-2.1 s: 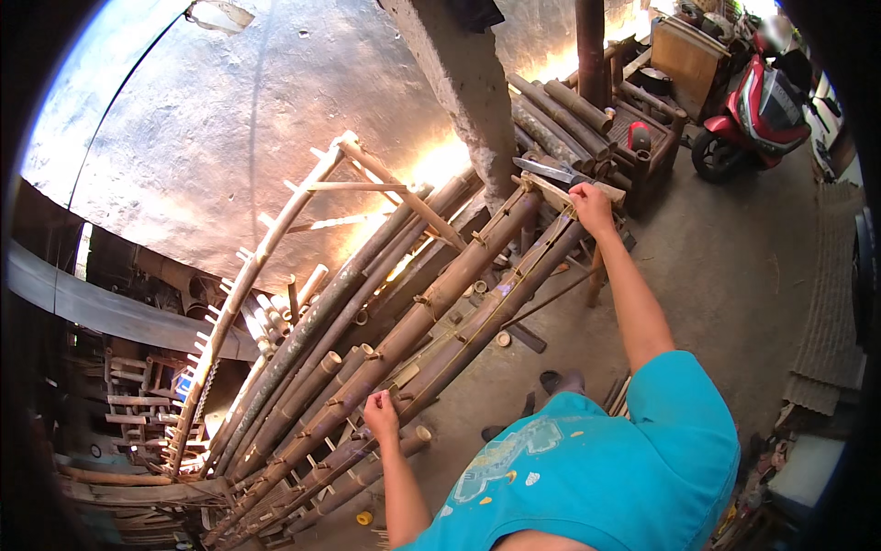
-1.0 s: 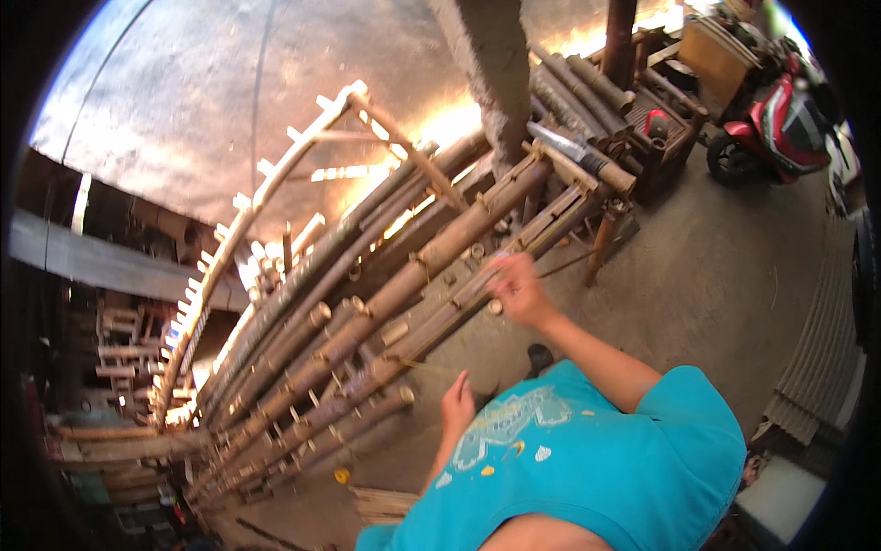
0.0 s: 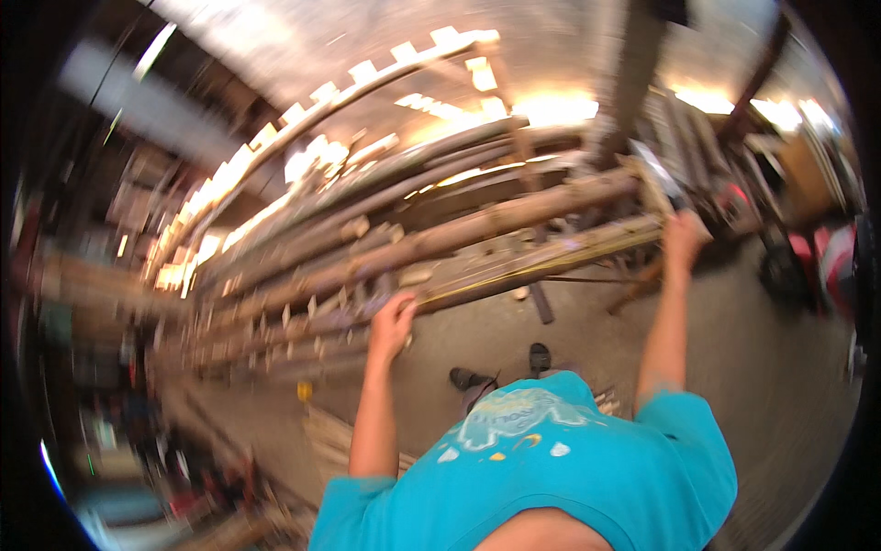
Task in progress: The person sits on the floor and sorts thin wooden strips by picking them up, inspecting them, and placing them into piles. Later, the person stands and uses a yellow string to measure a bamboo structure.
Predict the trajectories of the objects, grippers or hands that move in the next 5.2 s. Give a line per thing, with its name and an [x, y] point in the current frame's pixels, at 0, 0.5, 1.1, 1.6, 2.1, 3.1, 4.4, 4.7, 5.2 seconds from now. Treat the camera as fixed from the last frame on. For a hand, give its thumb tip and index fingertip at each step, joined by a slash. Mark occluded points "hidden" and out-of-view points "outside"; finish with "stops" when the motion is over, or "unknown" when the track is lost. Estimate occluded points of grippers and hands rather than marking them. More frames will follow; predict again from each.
yellow string: [544, 255] [385, 364] [163, 384] [187, 363] [209, 352] [313, 420] [544, 242] [551, 252] [503, 266]
left hand: [413, 304]/[412, 297] [280, 407]/[282, 406] [127, 432]/[124, 430] [168, 386]/[169, 386] [192, 363]/[188, 359] [235, 405]/[243, 407] [398, 273]/[395, 265] [401, 297]/[395, 286] [442, 343]/[438, 331]
right hand: [675, 216]/[679, 221] [588, 233]/[593, 229] [245, 300]/[255, 282] [209, 335]/[213, 331] [227, 331]/[227, 325] [440, 451]/[416, 461] [669, 209]/[670, 215] [673, 220]/[676, 225] [629, 239]/[643, 220]

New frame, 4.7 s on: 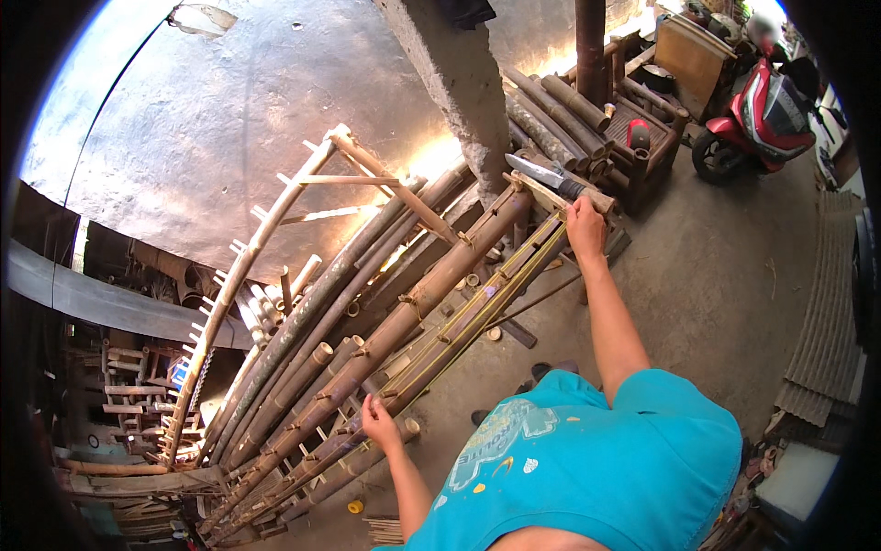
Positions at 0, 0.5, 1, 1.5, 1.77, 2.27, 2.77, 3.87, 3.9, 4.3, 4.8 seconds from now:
yellow string: [475, 306] [451, 332] [441, 387] [477, 311] [450, 336] [306, 480] outside [256, 513] [257, 513] [294, 540] [334, 530]
left hand: [376, 403]/[367, 397] [433, 423]/[425, 414] [486, 395]/[492, 394] [369, 382]/[370, 380] [339, 405]/[338, 404] [250, 537]/[247, 535] outside [262, 525]/[255, 523] [272, 526]/[266, 522] outside [254, 534]/[262, 536]
right hand: [572, 207]/[578, 209] [536, 255]/[539, 230] [487, 374]/[487, 378] [566, 199]/[570, 204] [575, 204]/[583, 206] [415, 336]/[416, 320] [250, 446]/[252, 427] [252, 499]/[249, 493] [252, 506]/[250, 500] [333, 539]/[342, 546] [510, 495]/[497, 512]

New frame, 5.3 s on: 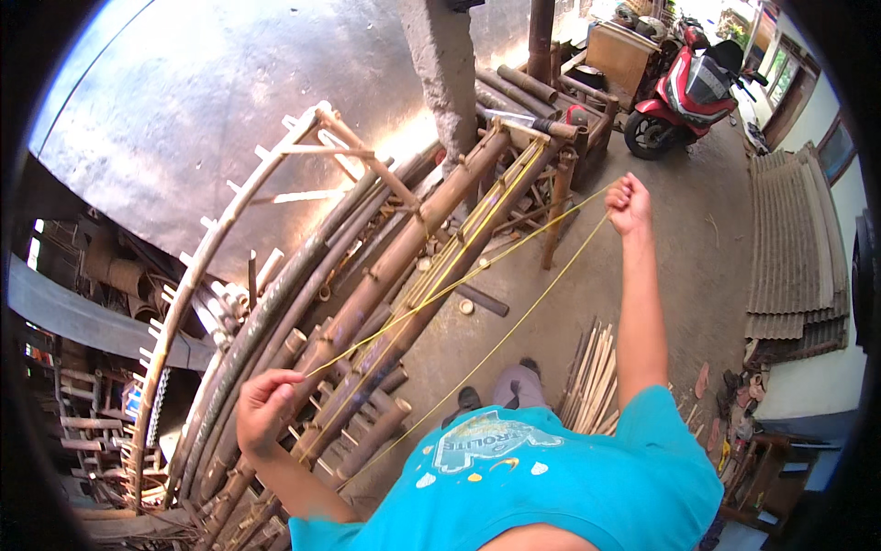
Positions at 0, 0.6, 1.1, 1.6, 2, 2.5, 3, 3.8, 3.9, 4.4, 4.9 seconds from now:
yellow string: [461, 284] [478, 231] [483, 223] [474, 224] [452, 266] [469, 277] [492, 212] [398, 383] [380, 403] [265, 540] [231, 547]
left hand: [289, 384]/[296, 376] [384, 367]/[366, 360] [442, 355]/[434, 353] [351, 345]/[359, 357] [440, 386]/[441, 382] [522, 273]/[517, 280] [410, 279]/[408, 285] [346, 483]/[346, 485] [329, 506]/[330, 507] outside outside
right hand: [631, 173]/[632, 184] [542, 154]/[550, 155] [552, 148]/[553, 151] [537, 141]/[541, 143] [534, 163]/[532, 149] [522, 237]/[523, 264] [542, 135]/[544, 140] [508, 164]/[515, 153] [492, 163]/[496, 154] [300, 505]/[290, 501] [232, 500]/[234, 493]

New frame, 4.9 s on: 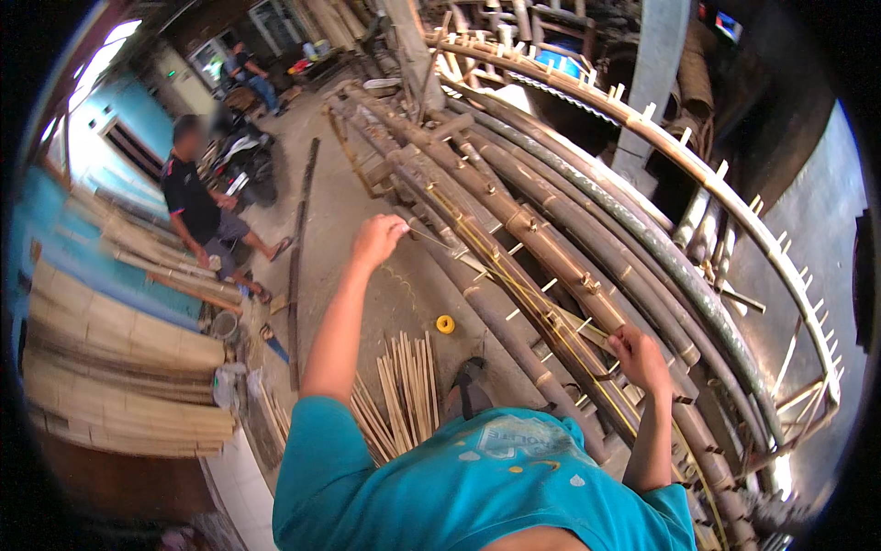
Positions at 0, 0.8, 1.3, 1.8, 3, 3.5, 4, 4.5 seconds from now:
yellow string: [509, 281] [508, 330] outside outside outside outside outside outside
left hand: [404, 226]/[401, 224] [504, 369]/[515, 353] outside outside [736, 506]/[733, 501] [719, 500]/[716, 494] [666, 536]/[678, 525] outside
right hand: [616, 340]/[621, 342] [497, 372]/[504, 360] outside outside unknown

